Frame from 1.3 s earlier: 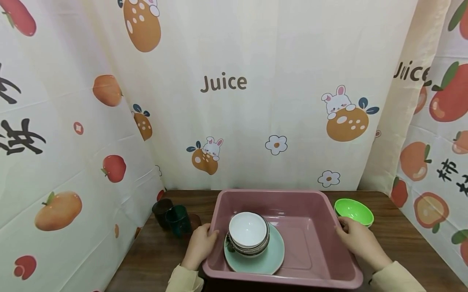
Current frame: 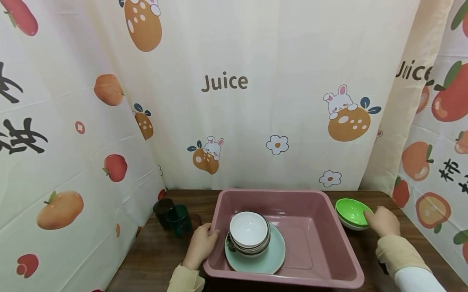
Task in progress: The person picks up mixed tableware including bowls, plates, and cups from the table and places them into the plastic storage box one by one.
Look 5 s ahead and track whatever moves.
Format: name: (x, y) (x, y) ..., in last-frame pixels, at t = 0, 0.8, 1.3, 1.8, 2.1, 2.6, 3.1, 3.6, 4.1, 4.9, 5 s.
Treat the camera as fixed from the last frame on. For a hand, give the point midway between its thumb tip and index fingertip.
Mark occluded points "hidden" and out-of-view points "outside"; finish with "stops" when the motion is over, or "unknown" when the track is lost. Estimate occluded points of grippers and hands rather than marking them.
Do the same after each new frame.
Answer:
bright green plastic bowl: (353, 213) (354, 213) (354, 213) (356, 210) (355, 202) (344, 194) (322, 195) (302, 204) (290, 213) (285, 219) (284, 219)
left hand: (217, 231) (217, 231) (217, 232) (217, 232) (217, 232) (217, 232) (217, 232) (219, 232) (217, 227) (241, 209) (248, 212)
right hand: (376, 212) (377, 220) (377, 218) (379, 216) (379, 211) (364, 200) (340, 196) (319, 202) (306, 211) (300, 214) (300, 215)

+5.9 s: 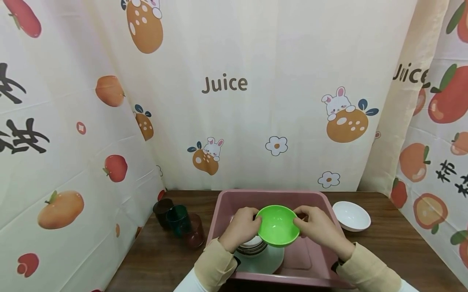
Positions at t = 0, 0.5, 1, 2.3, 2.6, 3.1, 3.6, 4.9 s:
bright green plastic bowl: (278, 225) (276, 223) (259, 211) (249, 215) (250, 217) (249, 224) stops
left hand: (262, 221) (260, 218) (244, 207) (235, 210) (236, 212) (236, 217) (235, 218) (227, 202)
right hand: (293, 220) (290, 217) (314, 210) (336, 233) stops

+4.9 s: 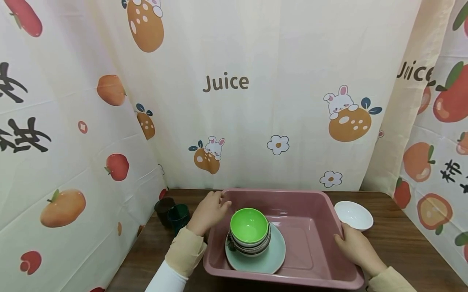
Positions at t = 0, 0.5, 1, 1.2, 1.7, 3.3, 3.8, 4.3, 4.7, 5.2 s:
white plastic bowl: (354, 215) (354, 215) (354, 215) (354, 215) (354, 215) (353, 216) (353, 216) (355, 211) (355, 200) (342, 194)
left hand: (228, 201) (217, 219) (217, 232) stops
right hand: (338, 233) (338, 232) (337, 233) (337, 233) (338, 228) (371, 221) (371, 230) (374, 225) (374, 213) (360, 202)

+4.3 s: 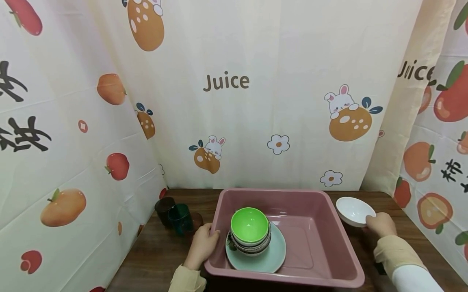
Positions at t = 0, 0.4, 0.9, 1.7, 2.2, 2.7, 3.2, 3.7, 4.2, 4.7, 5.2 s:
white plastic bowl: (355, 211) (356, 200) (343, 193) (313, 206) (299, 220) (293, 223) (291, 223) (284, 225) (279, 229) (278, 229) (266, 219)
left hand: (217, 231) (217, 232) (217, 231) (218, 232) (219, 232) (211, 226) (216, 207) (251, 212) (266, 222) (260, 221) (251, 212)
right hand: (374, 224) (374, 213) (361, 202) (330, 208) (313, 219) (307, 221) (305, 221) (298, 222) (291, 224) (289, 226) (306, 213)

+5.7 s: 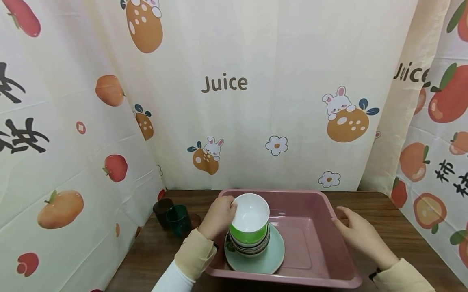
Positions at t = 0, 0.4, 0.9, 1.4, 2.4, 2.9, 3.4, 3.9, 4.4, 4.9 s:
white plastic bowl: (249, 213) (249, 215) (249, 219) (247, 223) (248, 228) stops
translucent pink cup: (193, 225) (193, 225) (193, 225) (193, 225) (193, 225) (193, 225) (193, 225) (193, 225) (186, 233) (186, 233)
left hand: (238, 207) (236, 210) (237, 213) (236, 215) (238, 222) (220, 192) (180, 200) (175, 225) (183, 232) (184, 231)
right hand: (336, 214) (338, 223) (335, 229) (336, 233) (340, 238) stops

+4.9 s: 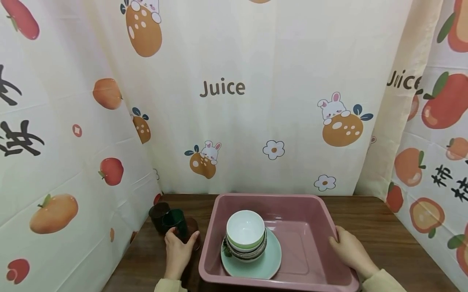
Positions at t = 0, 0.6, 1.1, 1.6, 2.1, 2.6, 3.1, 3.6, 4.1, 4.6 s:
translucent pink cup: (189, 234) (188, 233) (186, 223) (190, 218) (209, 216) (232, 218) (250, 224) (258, 229) (260, 231) (271, 225)
left hand: (184, 231) (183, 229) (182, 216) (189, 208) (209, 207) (231, 208) (251, 217) (260, 223) (261, 223) (251, 218)
right hand: (332, 236) (332, 236) (332, 233) (335, 222) (328, 206) (303, 206) (271, 221) (260, 230) (258, 229) (268, 222)

